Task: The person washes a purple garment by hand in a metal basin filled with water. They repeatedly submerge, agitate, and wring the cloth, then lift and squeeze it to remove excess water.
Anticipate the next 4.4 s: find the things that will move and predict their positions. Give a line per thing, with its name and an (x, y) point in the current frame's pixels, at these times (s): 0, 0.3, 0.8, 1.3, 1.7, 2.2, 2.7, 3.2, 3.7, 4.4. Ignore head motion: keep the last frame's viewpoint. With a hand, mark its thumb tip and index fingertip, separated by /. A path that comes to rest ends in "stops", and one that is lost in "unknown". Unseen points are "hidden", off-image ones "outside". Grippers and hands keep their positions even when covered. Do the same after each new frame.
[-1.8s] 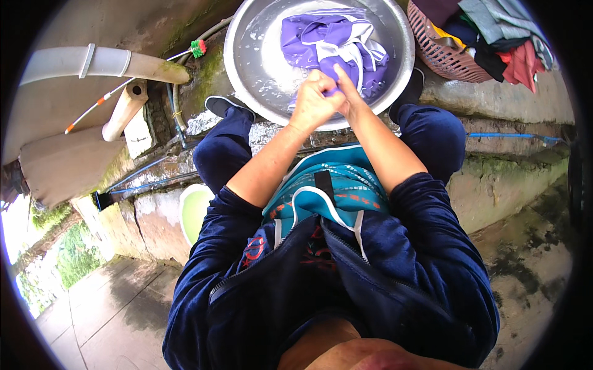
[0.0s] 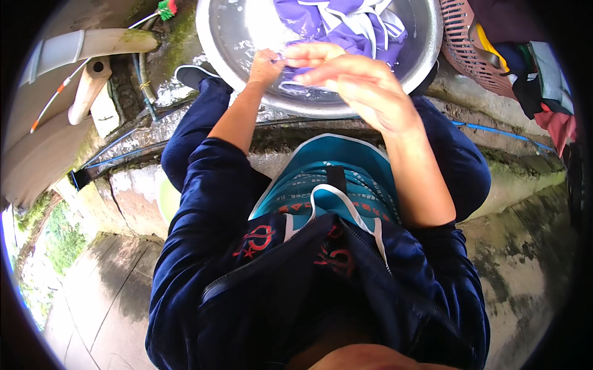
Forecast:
purple and white garment: (341, 32) (342, 46) (338, 55) (341, 47) (341, 39) (335, 31) (342, 30) (330, 32) (329, 42) (335, 35)
left hand: (286, 62)/(280, 60) (284, 60)/(281, 63) (276, 58)/(274, 62) (290, 67)/(283, 63) (378, 96)/(364, 96) (283, 44)/(273, 57) (380, 89)/(368, 95) (270, 29)/(251, 31) (299, 67)/(286, 60) (362, 100)/(359, 92)
right hand: (335, 81)/(312, 73) (284, 223)/(214, 245) (270, 195)/(209, 207) (347, 63)/(350, 66) (361, 57)/(337, 58) (353, 55)/(345, 56) (359, 63)/(345, 62) (320, 68)/(325, 62) (345, 66)/(347, 67) (356, 46)/(332, 49)

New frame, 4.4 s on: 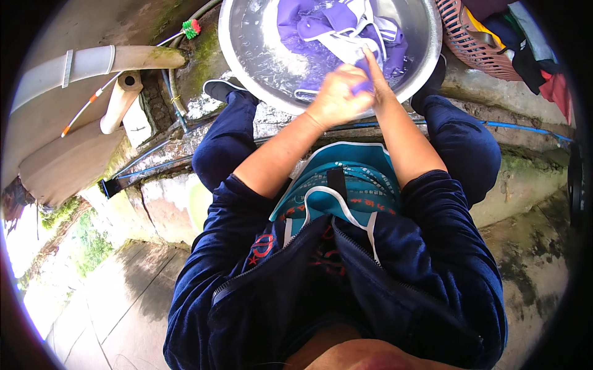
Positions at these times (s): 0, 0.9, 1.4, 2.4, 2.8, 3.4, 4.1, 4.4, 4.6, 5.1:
purple and white garment: (341, 42) (332, 47) (330, 46) (327, 46) (324, 50) (331, 51) (339, 45) (339, 47) (341, 49) (337, 53)
left hand: (369, 96)/(366, 89) (301, 69)/(283, 62) (319, 72)/(321, 66) (299, 54)/(291, 44) (331, 94)/(323, 73) (345, 78)/(342, 70) (276, 41)/(264, 46) (296, 46)/(281, 30) (334, 65)/(330, 34) (324, 77)/(322, 72)
right hand: (363, 50)/(343, 56) (373, 54)/(375, 55) (362, 59)/(365, 70) (308, 82)/(316, 71) (336, 88)/(339, 88) (354, 45)/(326, 56) (321, 45)/(317, 40) (303, 79)/(300, 65) (326, 86)/(320, 83) (351, 64)/(359, 72)

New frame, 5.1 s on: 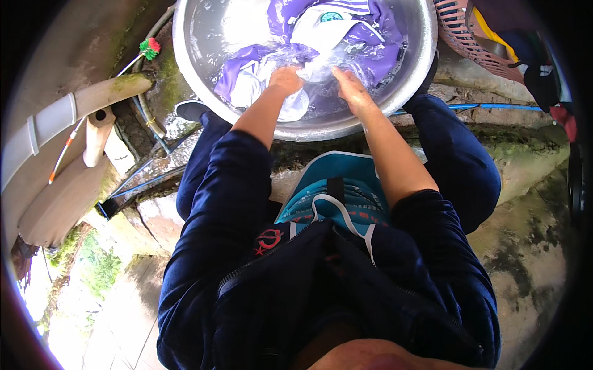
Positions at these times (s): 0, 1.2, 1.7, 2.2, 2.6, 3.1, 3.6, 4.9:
purple and white garment: (313, 54) (312, 97) (313, 139) (305, 66) (331, 41) (312, 44) (323, 34) (316, 84)
left hand: (302, 82)/(298, 76) (241, 60)/(239, 46) (310, 96)/(318, 58) (161, 29)/(141, 25) (279, 0)/outside (297, 62)/(267, 35) (270, 55)/(271, 43) (270, 99)/(285, 93)
right hand: (330, 68)/(340, 72) (277, 103)/(271, 92) (306, 168)/(290, 154) (405, 37)/(393, 14) (402, 2)/outside (371, 15)/outside (326, 41)/(315, 61) (317, 93)/(308, 96)

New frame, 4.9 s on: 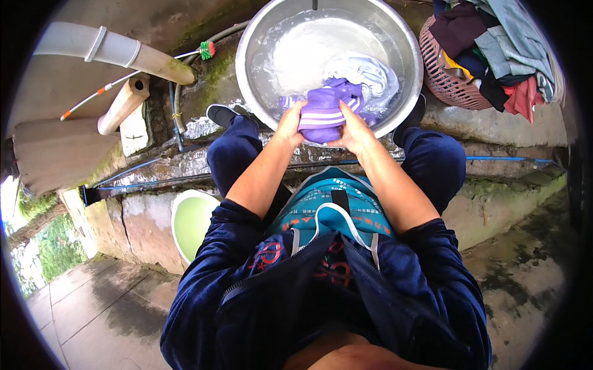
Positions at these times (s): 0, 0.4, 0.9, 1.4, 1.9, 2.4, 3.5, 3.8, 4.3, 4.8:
purple and white garment: (338, 97) (339, 92) (351, 97) (356, 93) (343, 99) (344, 86) (330, 96) (324, 98) (344, 91) (332, 86)
left hand: (305, 98)/(315, 100) (314, 101)/(313, 94) (341, 83)/(333, 85) (372, 119)/(366, 115) (304, 88)/(296, 76) (308, 73)/(307, 62) (298, 96)/(300, 92) (298, 93)/(305, 88) (358, 80)/(358, 75) (290, 86)/(281, 82)
right hand: (338, 101)/(329, 110) (361, 97)/(354, 121) (344, 91)/(328, 89) (352, 93)/(339, 85) (318, 107)/(320, 96) (293, 110)/(304, 82) (361, 65)/(369, 62) (342, 78)/(338, 94) (348, 72)/(338, 67) (335, 77)/(332, 75)

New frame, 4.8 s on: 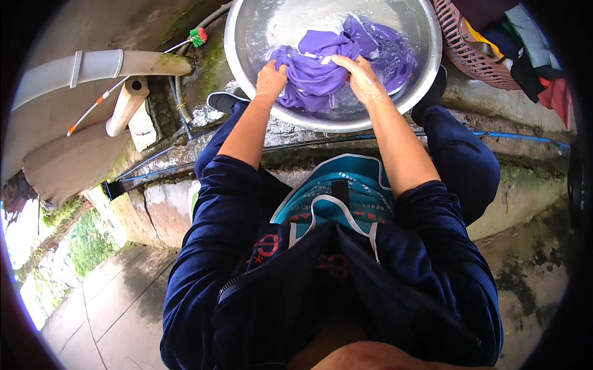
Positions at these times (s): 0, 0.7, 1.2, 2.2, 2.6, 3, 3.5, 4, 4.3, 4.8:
purple and white garment: (334, 63) (343, 65) (336, 71) (316, 75) (317, 82) (316, 75) (321, 74) (323, 70) stops
left hand: (287, 66)/(277, 62) (332, 87)/(333, 69) (333, 76)/(335, 70) (312, 63)/(305, 54) (315, 55)/(312, 46) (318, 61)/(316, 50) (315, 83)/(319, 65) (280, 58)/(275, 53) (280, 69)/(273, 65) (289, 72)/(276, 72)
right hand: (333, 55)/(331, 51) (362, 66)/(359, 77) (351, 49)/(327, 60) (360, 57)/(360, 47) (349, 78)/(359, 58) (357, 49)/(358, 47) (393, 15)/(387, 16) (384, 60)/(387, 54) (405, 71)/(409, 61) (408, 46)/(409, 45)

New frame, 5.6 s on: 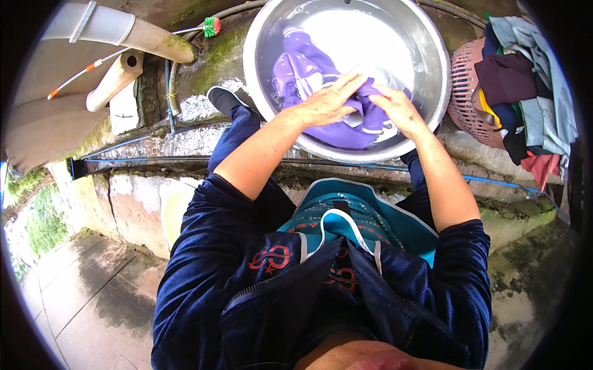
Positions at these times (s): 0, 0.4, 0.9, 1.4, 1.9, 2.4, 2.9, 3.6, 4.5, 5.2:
purple and white garment: (335, 97) (325, 88) (312, 89) (330, 94) (374, 109) (407, 90) (377, 89) (346, 99) (341, 105) (363, 115)
left hand: (352, 109)/(365, 78) (331, 126)/(338, 116) (330, 128)/(337, 121) (337, 97)/(328, 90) (355, 53)/(353, 61) unknown
right hand: (373, 96)/(366, 93) (383, 52)/(370, 55) outside (367, 135)/(373, 98) (365, 129)/(379, 78) (373, 65)/(378, 29) (447, 38)/(440, 20) (356, 125)/(354, 94) (348, 121)/(346, 99) (374, 132)/(371, 106)

